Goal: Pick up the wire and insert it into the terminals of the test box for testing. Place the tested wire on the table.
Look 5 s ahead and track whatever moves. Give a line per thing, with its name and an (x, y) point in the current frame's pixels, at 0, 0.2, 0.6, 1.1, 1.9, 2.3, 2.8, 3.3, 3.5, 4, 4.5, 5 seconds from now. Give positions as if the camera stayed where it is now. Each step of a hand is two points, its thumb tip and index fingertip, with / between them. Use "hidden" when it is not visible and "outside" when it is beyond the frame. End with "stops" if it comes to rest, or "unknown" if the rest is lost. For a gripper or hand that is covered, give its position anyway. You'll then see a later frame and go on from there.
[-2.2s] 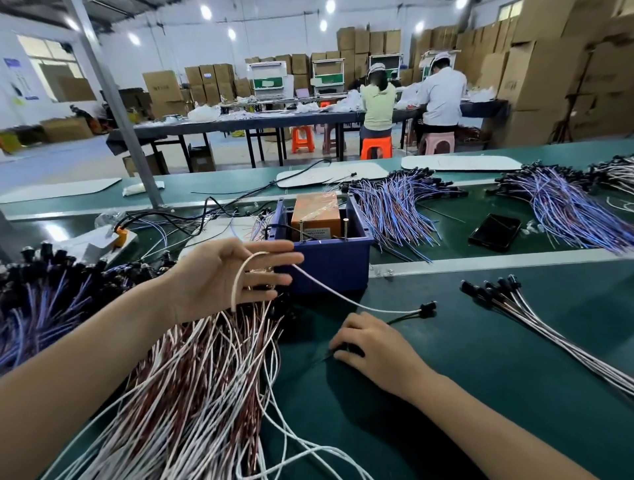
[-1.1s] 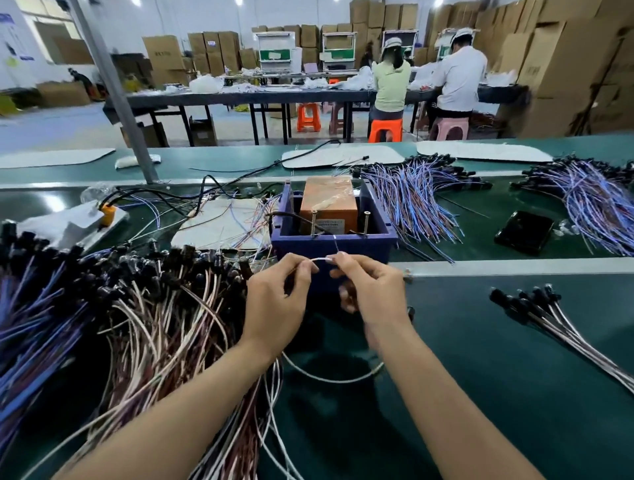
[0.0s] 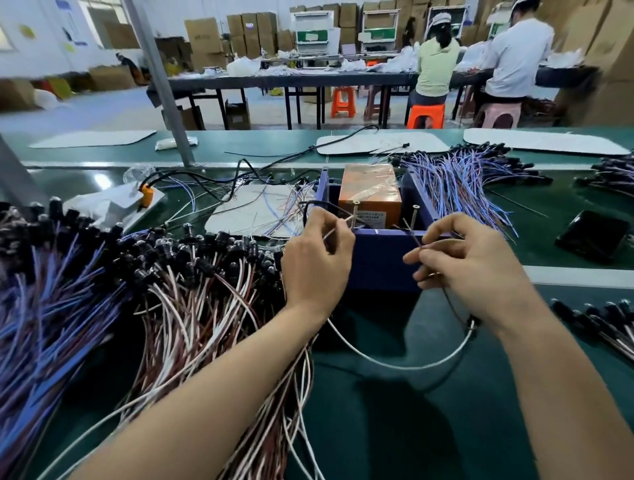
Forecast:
white and brown wire with black bulb socket: (416, 368) (414, 361) (419, 357) (420, 359) (420, 358) (423, 358) (434, 380) (424, 383) (425, 382) (422, 384) (437, 397) (508, 376)
left hand: (341, 218)/(340, 231) (342, 223)/(337, 235) (344, 228)/(339, 240) (343, 231)/(340, 242) (344, 231)/(339, 243) (344, 231)/(339, 241) (343, 231)/(339, 242) (343, 231)/(340, 241) (344, 231)/(339, 242) (344, 231)/(339, 241) (391, 231)/(385, 261) (501, 397)/(489, 391)
right hand: (422, 254)/(421, 244) (410, 244)/(411, 240) (410, 241)/(412, 241) (427, 246)/(425, 250) (422, 243)/(420, 247) (436, 236)/(437, 241) (462, 206)/(455, 209) (424, 246)/(422, 252) (421, 244)/(420, 250) (417, 243)/(416, 250) (468, 272)/(459, 281) (549, 375)/(563, 367)

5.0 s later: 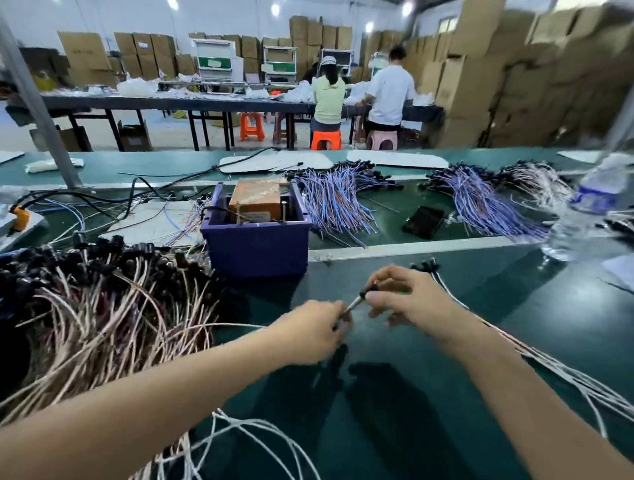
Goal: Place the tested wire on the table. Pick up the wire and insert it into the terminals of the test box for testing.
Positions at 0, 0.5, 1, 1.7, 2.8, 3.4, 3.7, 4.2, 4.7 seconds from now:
white and brown wire with black bulb socket: (349, 309) (479, 289) (489, 331) hidden hidden hidden hidden hidden hidden
white and brown wire with black bulb socket: hidden hidden hidden (202, 352) (288, 299) (288, 367) (298, 341) (273, 342) (279, 343)
right hand: (366, 299)/(371, 291) (426, 238)/(425, 234) (431, 226)/(426, 230) (227, 310)/(226, 298) (326, 313)/(325, 299) (280, 324)/(285, 325) (316, 244)/(310, 237) (304, 229)/(298, 217) (299, 232)/(290, 226)

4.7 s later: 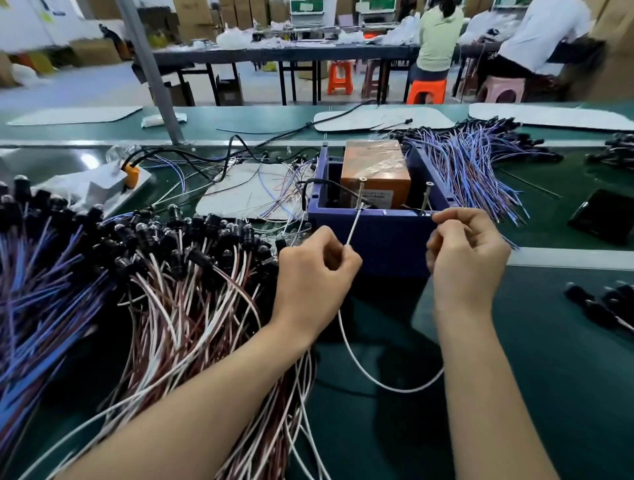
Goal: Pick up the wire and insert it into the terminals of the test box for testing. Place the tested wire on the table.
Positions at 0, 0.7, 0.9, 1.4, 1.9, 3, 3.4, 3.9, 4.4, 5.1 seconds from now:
white and brown wire with black bulb socket: (406, 391) (411, 388) (412, 387) (412, 387) (411, 386) (460, 462) outside outside hidden hidden
left hand: (347, 243)/(340, 262) (347, 244)/(340, 266) (347, 243)/(340, 265) (348, 242)/(341, 265) (348, 240)/(342, 264) (477, 387)/(468, 392) (421, 406)/(428, 366) (437, 376)/(425, 372) (303, 358)/(325, 329) (325, 329)/(332, 328)
right hand: (442, 229)/(435, 221) (430, 230)/(436, 221) (428, 229)/(433, 223) (428, 228)/(433, 223) (451, 224)/(451, 217) (458, 326)/(471, 307) outside outside (364, 327)/(353, 310) (341, 313)/(347, 312)

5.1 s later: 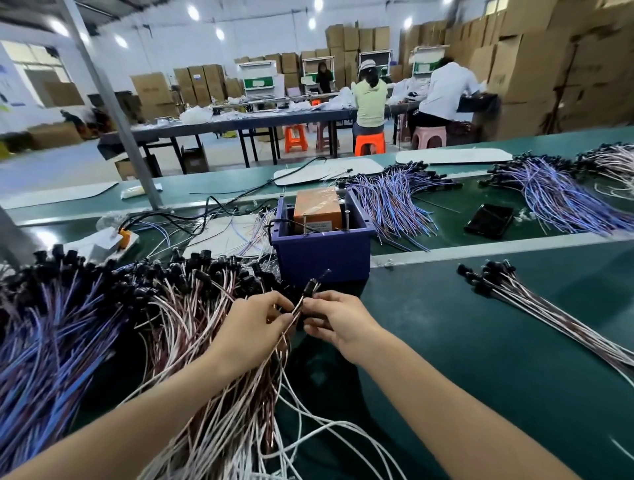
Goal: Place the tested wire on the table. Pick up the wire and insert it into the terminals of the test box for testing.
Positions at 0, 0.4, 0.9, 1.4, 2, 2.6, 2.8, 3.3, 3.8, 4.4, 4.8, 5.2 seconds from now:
white and brown wire with black bulb socket: (282, 336) (270, 321) (306, 322) (328, 283) (348, 305) (364, 326) (365, 326) (349, 344) (336, 351) (344, 352) stops
white and brown wire with black bulb socket: (279, 361) (287, 348) (297, 366) stops
left hand: (291, 313)/(295, 312) (276, 287)/(278, 292) (304, 317)/(314, 319) (310, 245)/(322, 252) (306, 245)/(310, 246) (299, 264)/(309, 261) (298, 269)/(308, 271) (307, 269)/(313, 265) (312, 266)/(314, 272) (308, 257)/(305, 269) stops
right hand: (301, 304)/(305, 302) (327, 310)/(334, 312) (363, 312)/(343, 301) (372, 315)/(364, 317) (320, 267)/(324, 269) (355, 231)/(357, 232) (361, 235)/(357, 232) (343, 233)/(343, 231) (310, 244)/(308, 243) (338, 228)/(338, 229) stops

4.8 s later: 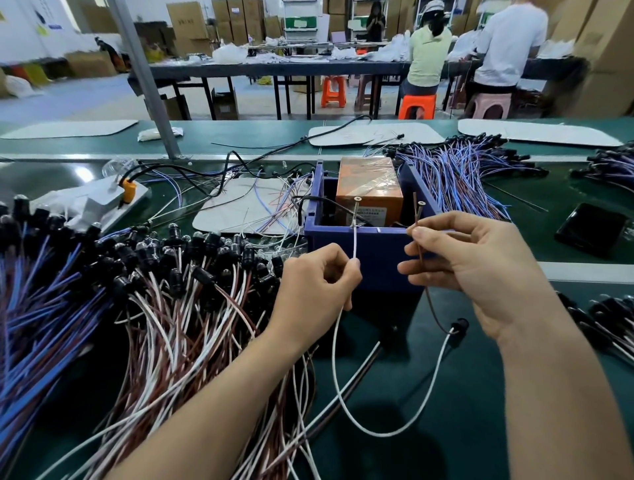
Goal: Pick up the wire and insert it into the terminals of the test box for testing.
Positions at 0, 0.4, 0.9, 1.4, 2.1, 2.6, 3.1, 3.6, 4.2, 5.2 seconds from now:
white and brown wire with black bulb socket: (401, 430) (402, 427) (396, 421) (396, 421) (398, 421) (398, 420) (403, 423) (393, 389) (379, 353) (402, 365)
left hand: (356, 258)/(350, 286) (355, 257)/(348, 284) (354, 254)/(346, 281) (355, 253)/(347, 281) (356, 255)/(348, 281) (357, 253)/(358, 277) (354, 255)/(362, 262) (351, 224)/(344, 257) (326, 214)/(324, 223) (357, 229)/(350, 248)
right hand: (408, 229)/(408, 231) (413, 226)/(411, 230) (414, 242)/(413, 249) (414, 247)/(411, 253) (435, 243)/(429, 246) (435, 239)/(428, 244) (426, 238)/(422, 243) (420, 243)/(419, 248) (414, 242)/(411, 247) (411, 241)/(408, 247)

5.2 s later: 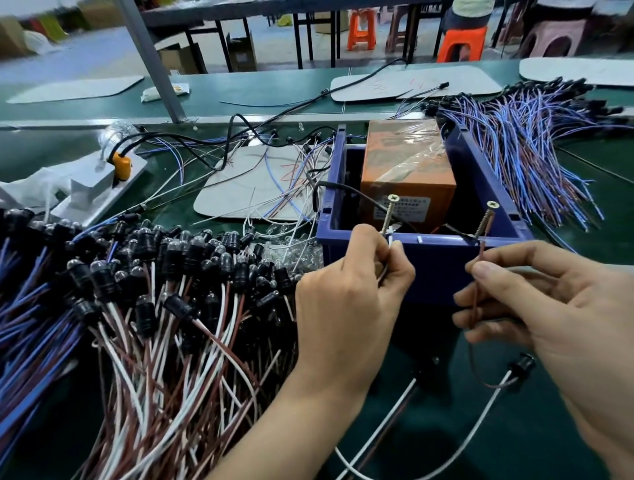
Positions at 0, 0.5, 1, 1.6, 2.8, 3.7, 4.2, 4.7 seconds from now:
white and brown wire with black bulb socket: (451, 460) (448, 462) (452, 461) (453, 463) (449, 467) (451, 468) outside outside
right hand: (470, 262)/(467, 273) (472, 263)/(470, 274) (472, 264)/(471, 273) (475, 267)/(471, 280) (460, 271)/(459, 285) (460, 266)/(459, 280) outside outside

